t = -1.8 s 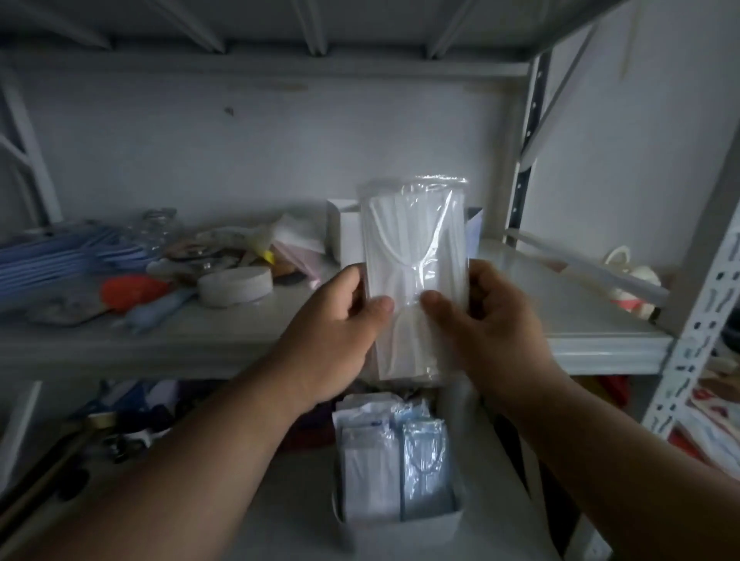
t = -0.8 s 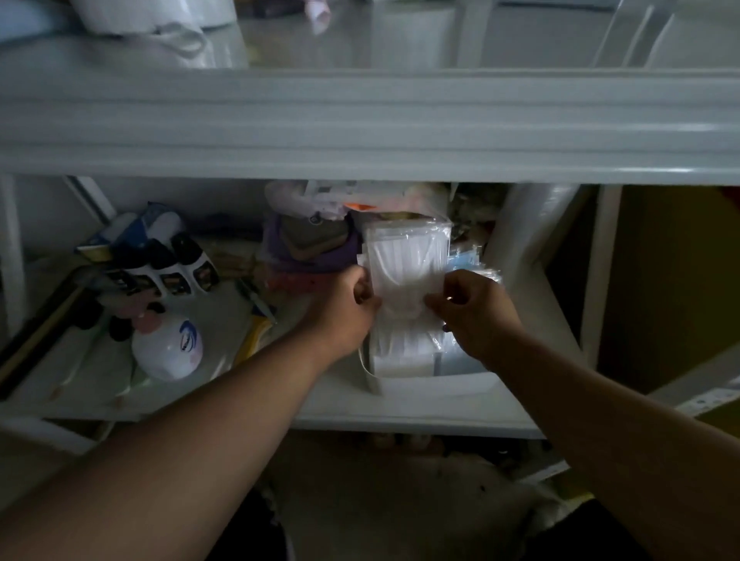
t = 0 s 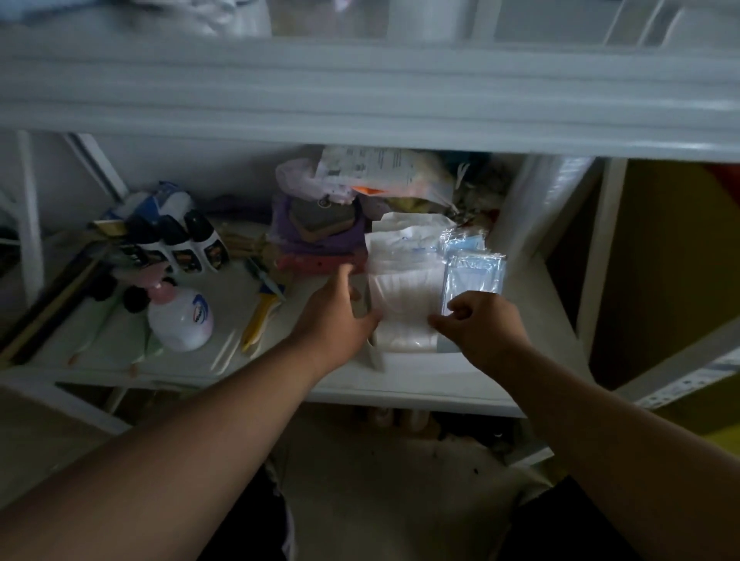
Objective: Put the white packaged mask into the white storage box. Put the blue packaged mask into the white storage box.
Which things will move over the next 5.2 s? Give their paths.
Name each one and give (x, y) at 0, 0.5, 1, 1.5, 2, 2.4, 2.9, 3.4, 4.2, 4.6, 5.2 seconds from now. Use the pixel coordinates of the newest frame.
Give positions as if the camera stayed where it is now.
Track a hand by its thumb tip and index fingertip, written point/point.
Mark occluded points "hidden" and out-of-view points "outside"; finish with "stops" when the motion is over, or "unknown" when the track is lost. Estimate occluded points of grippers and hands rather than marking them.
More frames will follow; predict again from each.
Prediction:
white packaged masks: (406, 308) (419, 278) stops
left hand: (386, 309)/(356, 262) (431, 281)/(423, 221) outside outside outside outside outside outside outside outside outside
right hand: (430, 316)/(448, 310) (483, 258)/(487, 241) outside outside outside outside outside outside outside outside outside

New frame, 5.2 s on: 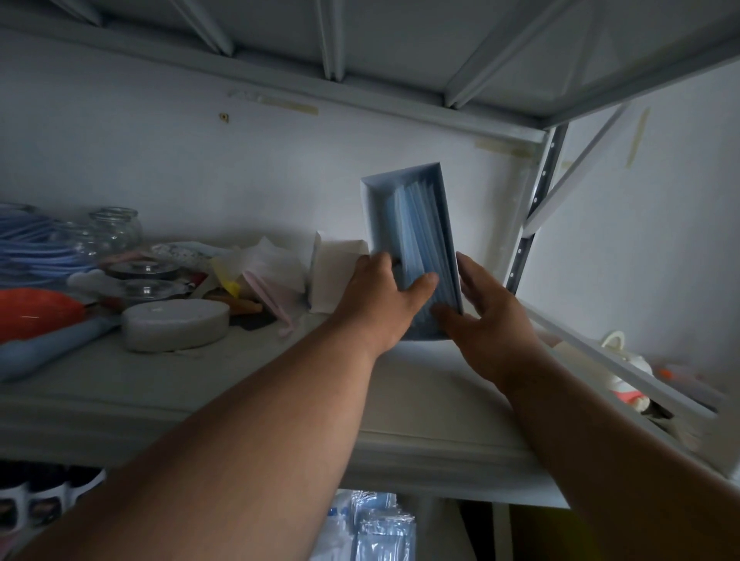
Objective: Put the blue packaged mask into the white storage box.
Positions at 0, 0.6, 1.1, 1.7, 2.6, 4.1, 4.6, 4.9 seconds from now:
blue packaged masks: (421, 249) (421, 249) (416, 250) (411, 248) (412, 250) (411, 251) (399, 245) (395, 243)
left hand: (434, 270)/(402, 260) (433, 275)/(398, 257) (436, 276)/(394, 263) (439, 285)/(387, 254) (425, 283)/(388, 262) (422, 275)/(389, 261) (420, 281)/(391, 260) (433, 259)/(402, 260)
right hand: (436, 307)/(453, 252) (434, 303)/(451, 251) (432, 302)/(445, 251) (426, 310)/(438, 256) (425, 306)/(435, 256) (426, 316)/(438, 257) (467, 269)/(464, 250) (468, 272)/(461, 260)

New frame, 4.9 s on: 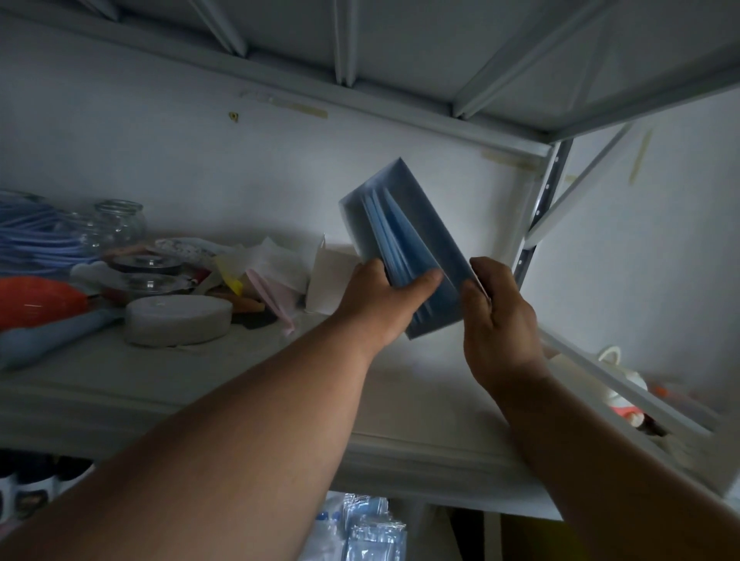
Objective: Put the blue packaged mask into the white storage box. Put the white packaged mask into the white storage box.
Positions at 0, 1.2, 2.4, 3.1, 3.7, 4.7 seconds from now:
blue packaged masks: (400, 249) (417, 240) (440, 293) outside outside outside
light blue open cardboard box: (412, 248) (426, 242) (452, 304) stops
left hand: (437, 266)/(406, 266) (425, 279)/(414, 267) (428, 309)/(418, 292) outside (356, 558)/outside outside/(257, 557)
right hand: (471, 280)/(465, 268) (478, 275)/(468, 278) (438, 325)/(441, 315) outside (406, 559)/(407, 544) outside

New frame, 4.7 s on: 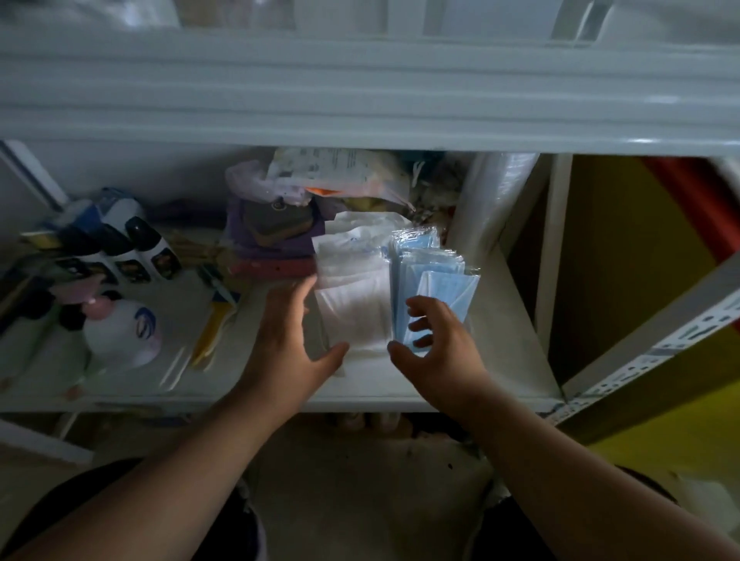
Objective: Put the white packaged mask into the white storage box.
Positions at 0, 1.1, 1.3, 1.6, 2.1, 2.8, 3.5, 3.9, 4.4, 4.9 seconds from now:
white packaged masks: (355, 312) (356, 303) (356, 302) (355, 291) (327, 326) hidden hidden outside hidden outside
left hand: (347, 346)/(313, 275) (356, 324)/(335, 293) (356, 327)/(339, 300) (347, 307)/(336, 278) (338, 270)/(323, 233) unknown
right hand: (390, 342)/(409, 300) (358, 331)/(373, 300) (359, 330)/(369, 307) (360, 313)/(367, 289) (351, 288)/(338, 262) outside outside outside outside outside

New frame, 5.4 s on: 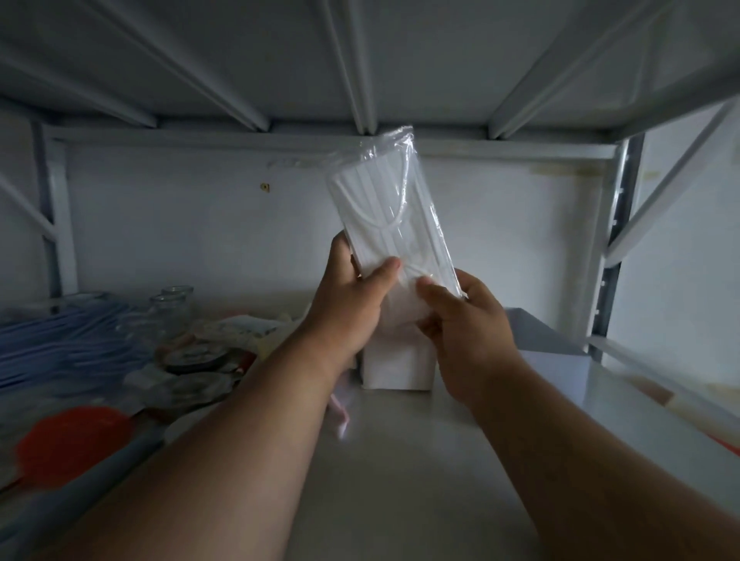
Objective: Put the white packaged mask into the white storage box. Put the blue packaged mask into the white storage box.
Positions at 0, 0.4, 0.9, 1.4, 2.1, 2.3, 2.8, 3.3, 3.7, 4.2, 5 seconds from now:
white packaged masks: (393, 229) (420, 228) (437, 227) (444, 225) (410, 248) (408, 260) (399, 280) (390, 291) (391, 294) (399, 299) (414, 303)
white open cardboard box: (399, 353) (399, 353) (412, 366) (415, 370) (407, 377) stops
left hand: (398, 259)/(376, 238) (409, 281)/(388, 260) (430, 309)/(410, 288) (434, 328)/(413, 274) (412, 273)/(412, 248) (415, 278)/(409, 256) (415, 281)/(405, 284) (408, 281)/(393, 318) (409, 291)/(397, 318) (403, 306)/(380, 298) (410, 330)/(404, 318)
right hand: (420, 282)/(425, 275) (441, 274)/(457, 268) (457, 268)/(474, 263) (461, 266)/(481, 263) (428, 269)/(450, 267) (420, 270)/(444, 271) (433, 274)/(430, 290) (421, 294)/(426, 302) (418, 302)/(410, 312) (415, 308)/(427, 303) (463, 340)/(463, 326)

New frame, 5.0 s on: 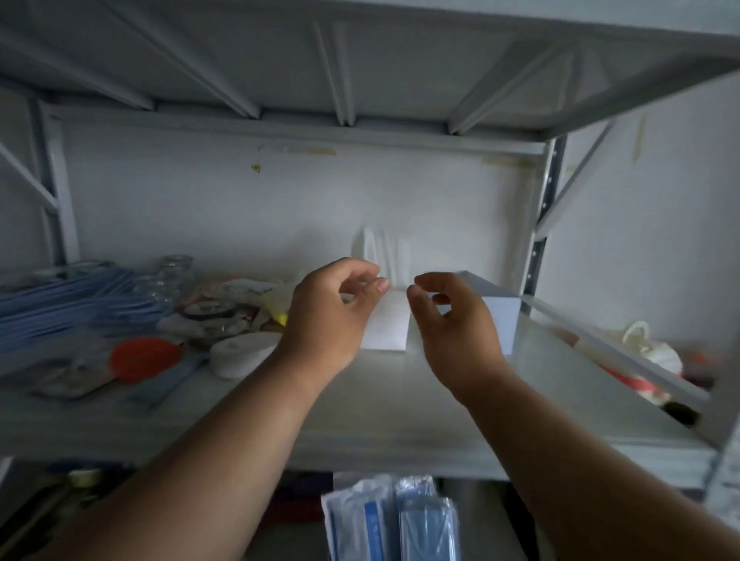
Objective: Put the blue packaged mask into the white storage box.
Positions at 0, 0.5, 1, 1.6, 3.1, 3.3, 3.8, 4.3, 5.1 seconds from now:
blue packaged masks: (429, 532) (429, 532) (429, 532) (425, 552) outside (438, 521) (434, 280) (420, 313) (442, 306)
left hand: (381, 278)/(377, 271) (443, 491)/(449, 487) (425, 528)/(422, 518) (417, 532)/(403, 509) outside outside/(416, 507) (454, 301)/(428, 257) (415, 316)/(403, 294) (426, 316)/(418, 302)
right hand: (414, 284)/(416, 278) (460, 482)/(460, 489) (467, 530)/(466, 523) (423, 541)/(434, 489) outside/(445, 525) (497, 512)/(463, 469) (459, 287)/(453, 275) (431, 329)/(423, 313) (448, 323)/(441, 309)

